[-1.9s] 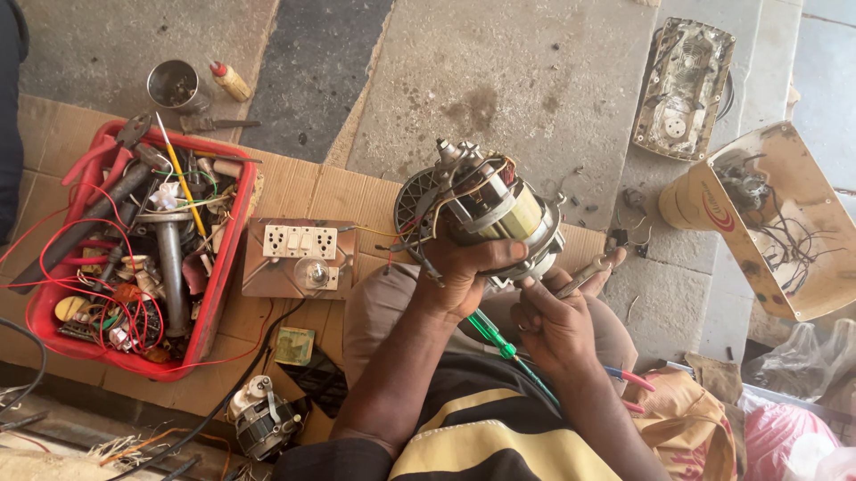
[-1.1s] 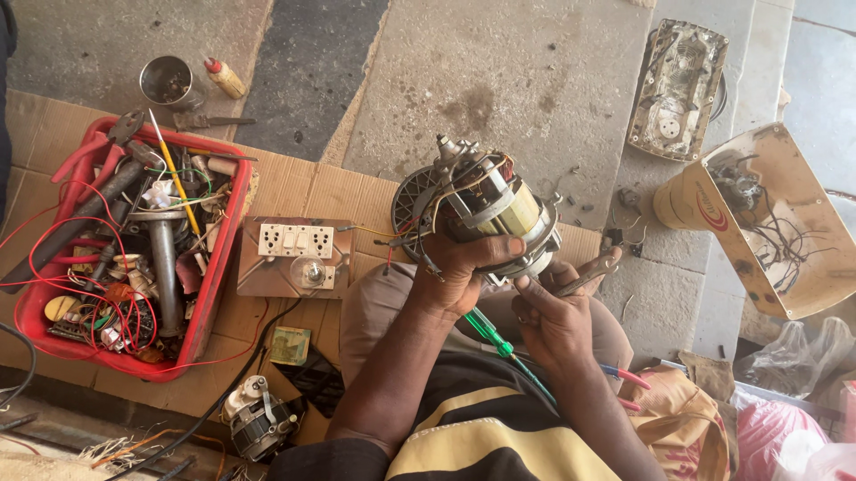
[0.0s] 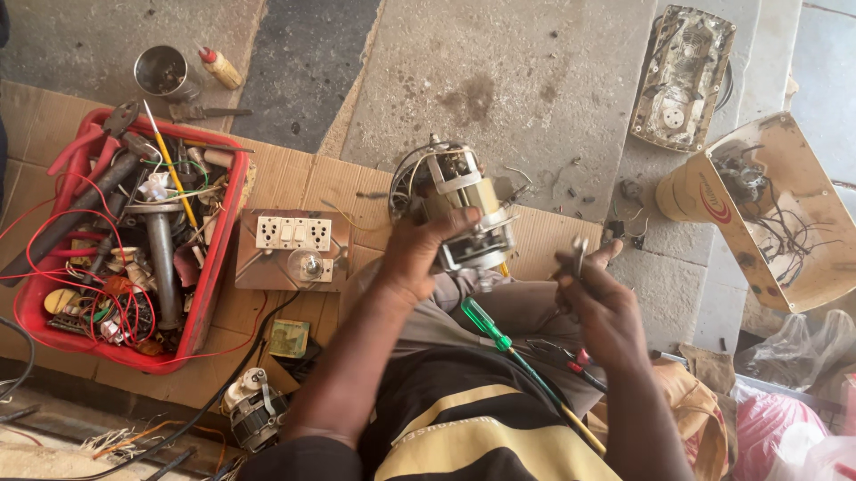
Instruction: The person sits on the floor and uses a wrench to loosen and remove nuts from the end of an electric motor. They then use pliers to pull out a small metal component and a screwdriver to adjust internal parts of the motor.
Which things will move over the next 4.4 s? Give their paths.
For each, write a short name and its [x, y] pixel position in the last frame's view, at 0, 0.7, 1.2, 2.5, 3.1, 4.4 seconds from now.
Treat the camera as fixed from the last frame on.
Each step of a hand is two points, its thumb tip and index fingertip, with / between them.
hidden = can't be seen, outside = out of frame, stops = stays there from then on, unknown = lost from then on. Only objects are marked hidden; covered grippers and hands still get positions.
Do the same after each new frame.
electric motor: [464, 211] [453, 220] [453, 213] [448, 213] [446, 215] [450, 220]
small silver wrench: [578, 259] [497, 270] [487, 261] [486, 252] [479, 252] [489, 250]
left hand: [469, 218]/[471, 202] [467, 231]/[456, 219] [472, 230]/[428, 224] [469, 228]/[429, 215] [466, 229]/[427, 214] [468, 230]/[421, 218]
right hand: [558, 282]/[555, 261] [502, 284]/[500, 269] [488, 270]/[486, 256] [468, 251]/[473, 243] [461, 251]/[469, 257] [475, 249]/[481, 249]

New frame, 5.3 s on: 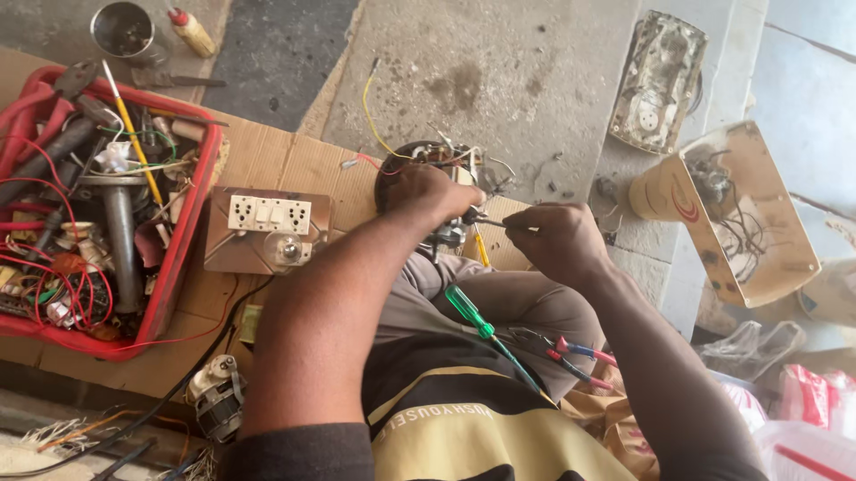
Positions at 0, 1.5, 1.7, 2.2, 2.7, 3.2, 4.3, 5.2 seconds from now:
electric motor: [448, 198] [443, 203] [443, 202] [448, 202] [447, 205] [442, 204] [438, 201] [398, 176]
small silver wrench: [508, 224] hidden hidden hidden hidden [496, 220] [501, 223] [512, 205]
left hand: [483, 198]/[417, 179] [479, 195]/[441, 194] [478, 197]/[442, 196] [476, 201]/[444, 198] [477, 207]/[450, 202] [476, 212]/[447, 206] [470, 204]/[451, 202] [389, 199]/[394, 174]
right hand: [514, 231]/[509, 222] [479, 199]/[470, 192] [468, 201]/[459, 198] [468, 210]/[475, 218] [489, 202]/[472, 188] [525, 212]/[503, 194] [538, 208]/[515, 196] [503, 208]/[483, 217]

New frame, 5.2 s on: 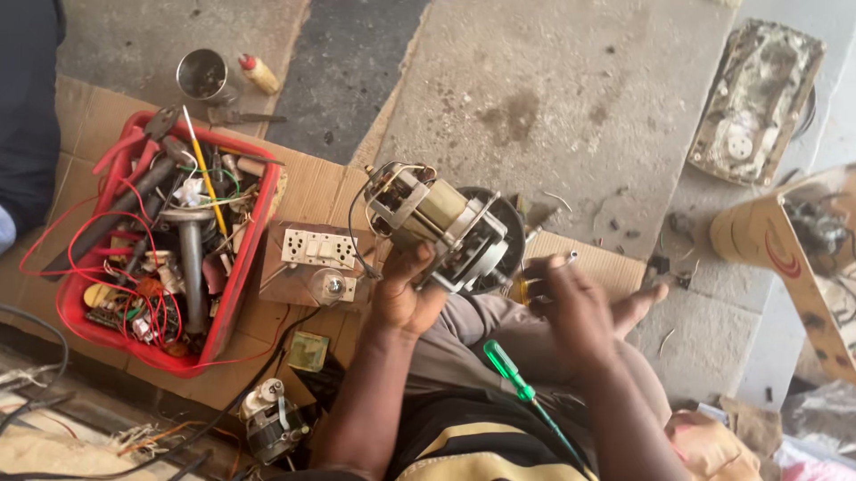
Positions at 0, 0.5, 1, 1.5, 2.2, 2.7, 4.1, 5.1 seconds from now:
electric motor: [439, 227] [456, 233] [461, 235] [473, 241] [474, 276] [467, 275] [480, 269] [507, 246]
pliers with red and blue handles: [604, 440] [604, 440] [604, 440] [604, 440] [612, 416] [623, 430] [517, 317] [508, 364]
left hand: [427, 253]/[436, 223] [453, 266]/[460, 235] [458, 269]/[461, 236] [476, 279]/[474, 234] [460, 302]/[476, 238] [447, 282]/[474, 258] [477, 238]/[494, 252] [495, 251]/[509, 212]
right hand: [556, 253]/[533, 260] [515, 287]/[515, 277] [548, 264]/[523, 302] [523, 295]/[529, 271] [616, 426]/[636, 420] [626, 462]/[614, 432] [592, 340]/[584, 313] [630, 310]/[604, 317]

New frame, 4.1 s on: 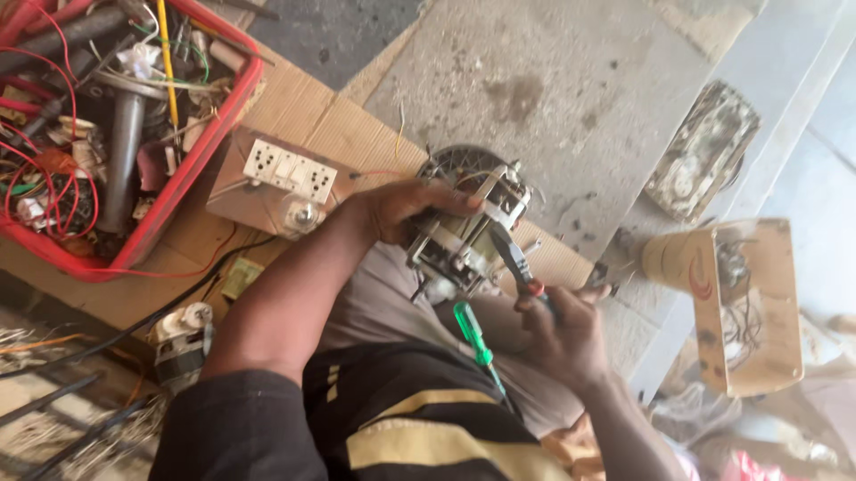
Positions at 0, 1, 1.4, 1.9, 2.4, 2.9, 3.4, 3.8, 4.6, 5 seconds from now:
electric motor: [465, 234] [502, 216] [490, 214] [490, 213] [489, 215] [488, 215] [491, 216] [494, 221] [485, 208] [485, 200]
pliers with red and blue handles: [526, 277] [515, 323] stops
left hand: [474, 201]/[480, 221] [494, 216]/[509, 184] [495, 230]/[500, 180] [491, 230]/[501, 182] [489, 229]/[493, 188] [486, 223]/[491, 188] [494, 229]/[499, 188] [497, 231]/[505, 195] [459, 176]/[501, 172] [449, 173]/[494, 169]
right hand: [552, 320]/[549, 295] [581, 302]/[553, 305] [528, 278]/[507, 298] [511, 285]/[520, 269] [529, 279]/[503, 286] [503, 291]/[520, 269] [519, 287]/[510, 280] [532, 281]/[508, 299] [553, 257]/[543, 270] [546, 244]/[547, 230]

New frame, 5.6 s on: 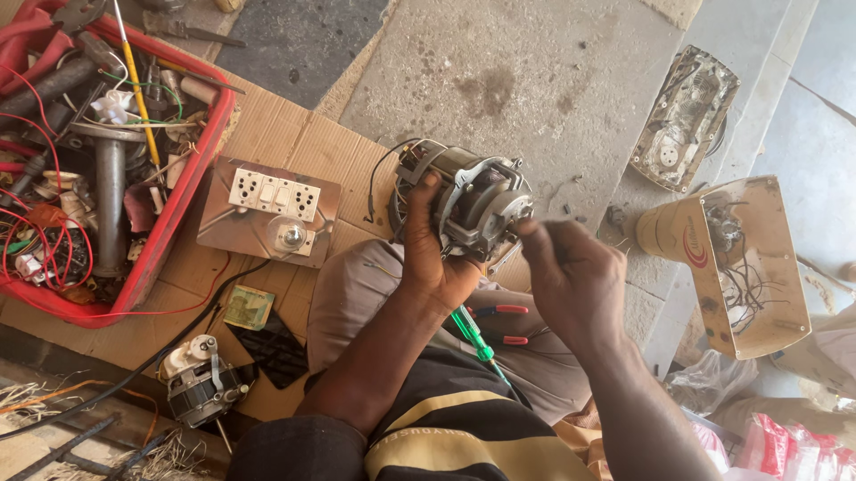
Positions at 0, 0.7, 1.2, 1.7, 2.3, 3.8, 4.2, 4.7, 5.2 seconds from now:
electric motor: [463, 199] [470, 199] [492, 207] [517, 192] [521, 190] [508, 193] [514, 188] [492, 191] [455, 170]
left hand: [427, 176]/[472, 167] [470, 221]/[471, 169] [515, 264]/[505, 194] [547, 229]/[518, 179] [547, 224]/[511, 174] [536, 238]/[524, 191] [539, 232]/[526, 183] [507, 217]/[502, 182] [479, 211]/[470, 153]
right hand: [524, 230]/[529, 234] [522, 269]/[507, 260] [493, 280]/[480, 278] [492, 276]/[482, 280] [499, 275]/[489, 278] [504, 280]/[495, 275] [521, 273]/[509, 258] [525, 265]/[517, 266] [532, 291]/[536, 275]

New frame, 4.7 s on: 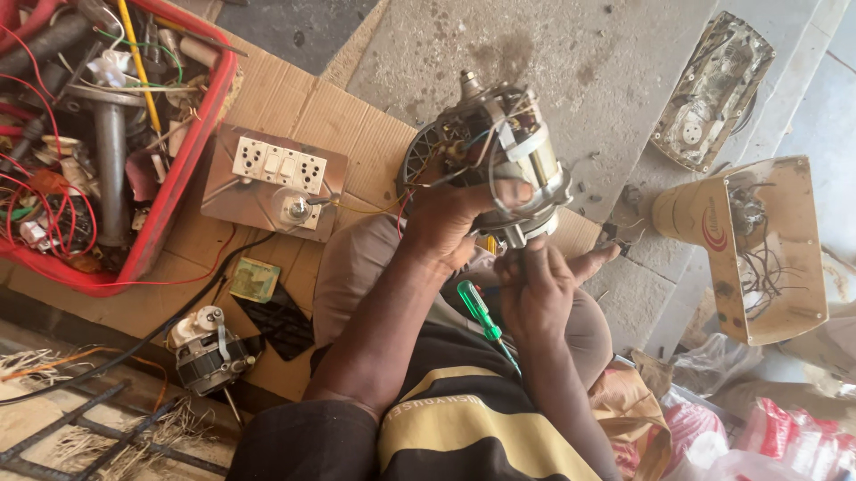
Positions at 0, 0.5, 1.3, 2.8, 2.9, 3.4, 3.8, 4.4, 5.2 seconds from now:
electric motor: [506, 163] [468, 138] [476, 176] [467, 171] stops
large red-handled cutting pliers: outside outside hidden outside outside outside [576, 345] [659, 308] [613, 278]
left hand: [521, 191]/[517, 153] [492, 184]/[484, 121] [492, 203]/[466, 127] [106, 24]/[64, 7] [71, 33]/[34, 24] [251, 83]/[233, 55] [453, 276]/[467, 246] [401, 192]/[394, 121] [476, 229]/[470, 133]
right hand: [536, 242]/[528, 244] [541, 269]/[547, 253] [507, 323]/[498, 316] unknown

